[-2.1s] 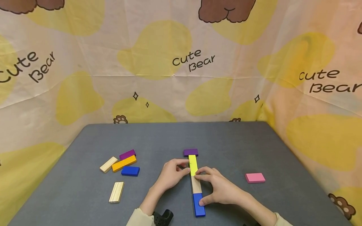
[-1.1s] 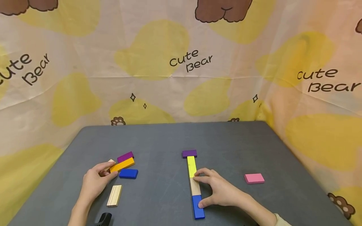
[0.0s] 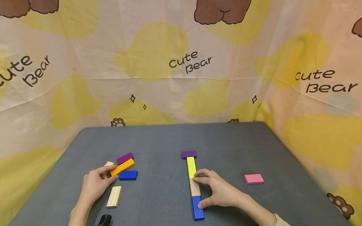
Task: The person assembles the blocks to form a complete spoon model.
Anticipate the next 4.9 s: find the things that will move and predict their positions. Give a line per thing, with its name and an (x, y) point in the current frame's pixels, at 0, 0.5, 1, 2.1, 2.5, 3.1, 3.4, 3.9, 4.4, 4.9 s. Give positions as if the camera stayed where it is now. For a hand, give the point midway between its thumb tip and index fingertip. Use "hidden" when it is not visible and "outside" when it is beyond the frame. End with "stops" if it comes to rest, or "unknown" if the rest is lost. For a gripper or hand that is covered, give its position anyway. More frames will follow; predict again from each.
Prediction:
orange wooden block: (122, 167) (122, 167) (120, 166) (117, 160) (142, 147) (183, 144) (186, 144) (188, 144) (187, 147) (188, 148)
left hand: (114, 173) (114, 173) (112, 171) (110, 164) (134, 152) (175, 145) (179, 144) (180, 144) stops

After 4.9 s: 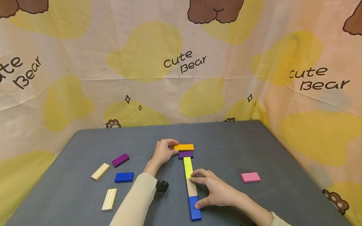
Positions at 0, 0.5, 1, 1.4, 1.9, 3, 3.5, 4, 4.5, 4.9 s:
left hand: (176, 147) (177, 150) (177, 150) (177, 150) (177, 149) (176, 149) (180, 164) (188, 188) (189, 190) (190, 191)

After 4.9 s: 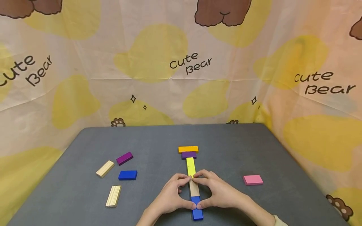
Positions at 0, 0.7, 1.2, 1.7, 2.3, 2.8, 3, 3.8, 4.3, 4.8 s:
pink wooden block: (253, 180) (253, 180) (251, 178) (248, 174) (248, 174) (240, 171) (235, 168) (213, 158) (206, 146) (205, 141)
right hand: (191, 193) (246, 176) (248, 181) (245, 179) (245, 178) (238, 173) (233, 171) (211, 160) (203, 148) (203, 143)

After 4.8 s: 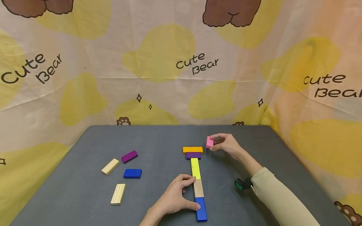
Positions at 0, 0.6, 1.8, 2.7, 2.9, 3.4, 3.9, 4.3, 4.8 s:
pink wooden block: (210, 143) (205, 141) stops
right hand: (208, 144) (203, 143) (201, 141) (201, 142) (201, 141) (202, 140) (208, 149) (207, 173) (202, 190)

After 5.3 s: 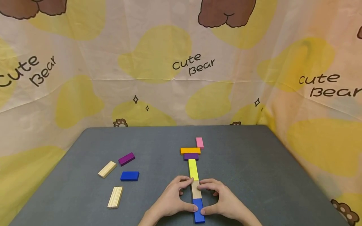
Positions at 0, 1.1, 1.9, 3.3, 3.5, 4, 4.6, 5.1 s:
striped natural wood block: (115, 197) (115, 197) (115, 197) (115, 197) (115, 197) (115, 196) (115, 195) (131, 186)
left hand: (194, 193) (194, 193) (134, 187) (113, 199) (113, 199) (113, 198) (113, 198) (128, 190)

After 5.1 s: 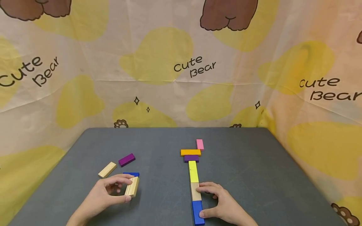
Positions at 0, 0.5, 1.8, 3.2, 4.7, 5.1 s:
striped natural wood block: (132, 186) (165, 159) (177, 144) (180, 145) stops
left hand: (128, 190) (164, 163) (176, 145) (178, 147) (126, 171) (125, 174)

